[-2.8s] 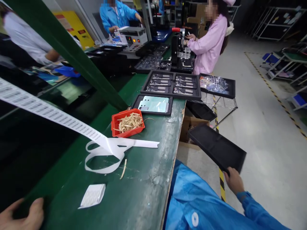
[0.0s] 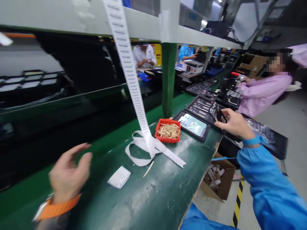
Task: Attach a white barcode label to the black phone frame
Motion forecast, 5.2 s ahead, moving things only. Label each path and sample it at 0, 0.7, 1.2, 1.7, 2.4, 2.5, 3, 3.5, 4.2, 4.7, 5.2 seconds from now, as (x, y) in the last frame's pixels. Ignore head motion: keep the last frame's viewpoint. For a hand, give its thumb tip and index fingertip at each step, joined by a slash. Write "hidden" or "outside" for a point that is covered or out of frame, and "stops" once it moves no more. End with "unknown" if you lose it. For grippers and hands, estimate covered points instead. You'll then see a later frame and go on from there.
black phone frame: (218, 115) (124, 182) (121, 185) (114, 185) (114, 185) (114, 186) (113, 185) (112, 189) (119, 189) (123, 168) (128, 176)
left hand: (97, 151)/(92, 143) (112, 173)/(124, 160) (116, 164)/(124, 163) (109, 166)/(118, 162) (110, 167)/(118, 163) (110, 166)/(117, 163) (106, 163)/(114, 164) (92, 162)/(123, 160) (104, 163)/(129, 164) (95, 146)/(125, 144) (114, 149)/(137, 152)
right hand: (213, 124)/(218, 114) (124, 167)/(139, 167) (127, 167)/(130, 169) (126, 173)/(121, 175) (124, 173)/(124, 177) (124, 172)/(122, 176) (125, 178)/(128, 182) (114, 182)/(107, 186) (114, 182)/(116, 188) (130, 165)/(130, 169) (125, 168)/(124, 173)

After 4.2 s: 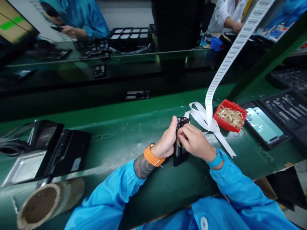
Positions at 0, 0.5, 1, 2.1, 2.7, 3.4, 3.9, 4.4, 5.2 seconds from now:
black phone frame: (180, 141) (190, 127) (190, 135) (186, 125) (172, 142) (175, 138) (177, 135) stops
long white barcode label strip: (218, 77) (218, 77) (218, 77) (213, 68) (199, 89) (199, 88) (196, 81) (196, 79) (196, 85)
left hand: (176, 115)/(188, 126) (173, 98)/(195, 108) (186, 108)/(200, 120) (184, 99)/(203, 114) (166, 120)/(187, 130) (178, 130)/(191, 130) (175, 118)/(192, 121) (175, 116)/(190, 121) (173, 113)/(193, 121)
right hand: (178, 134)/(178, 139) (196, 128)/(196, 132) (189, 128)/(188, 131) (225, 109)/(226, 111) (189, 130)/(189, 128) (196, 126)/(196, 126) (236, 108)/(240, 111) (239, 111)/(242, 110) (198, 125)/(195, 127)

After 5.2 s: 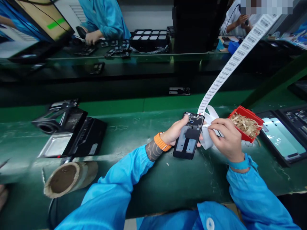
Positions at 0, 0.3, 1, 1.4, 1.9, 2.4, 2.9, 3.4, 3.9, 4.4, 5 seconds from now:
black phone frame: (189, 136) (184, 135) (176, 123) (167, 119) (166, 129) (174, 138) (174, 141) (176, 143) (173, 132) (178, 138) (185, 145)
long white barcode label strip: (215, 88) (231, 91) stops
small white sticker sheet: hidden hidden hidden (184, 133) (185, 134) (196, 127) (195, 134) (195, 133) hidden hidden hidden
small white barcode label: (208, 127) (223, 124) (174, 148) hidden hidden hidden hidden hidden hidden hidden hidden
left hand: (187, 113)/(206, 124) (181, 110)/(188, 118) (179, 105)/(184, 109) (158, 99)/(167, 107) (170, 113)/(180, 116) (177, 130)/(190, 127) (182, 140)/(194, 131) (182, 123)/(191, 133) (168, 103)/(185, 116) unknown
right hand: (211, 128)/(208, 130) (220, 127)/(224, 128) (175, 145)/(179, 149) (189, 134)/(194, 138) (187, 130)/(187, 129) (199, 126)/(201, 124) (200, 127)/(200, 127) (201, 128)/(200, 130) (198, 129)/(201, 130) (193, 137)/(203, 134) (190, 140)/(203, 133)

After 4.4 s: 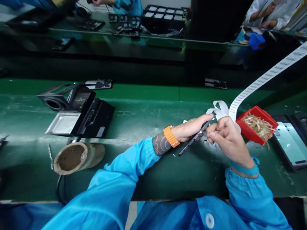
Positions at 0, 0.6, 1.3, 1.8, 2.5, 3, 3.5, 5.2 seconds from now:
black phone frame: (190, 131) (196, 139) (195, 139) (196, 137) (197, 135) (196, 137) (196, 136) (198, 122)
right hand: (210, 131)/(220, 130) (205, 135)/(219, 129) (204, 135)/(217, 130) (199, 134)/(203, 131) (206, 136)/(215, 131) (206, 135)/(214, 131) (205, 135)/(214, 131) (199, 136)/(200, 136)

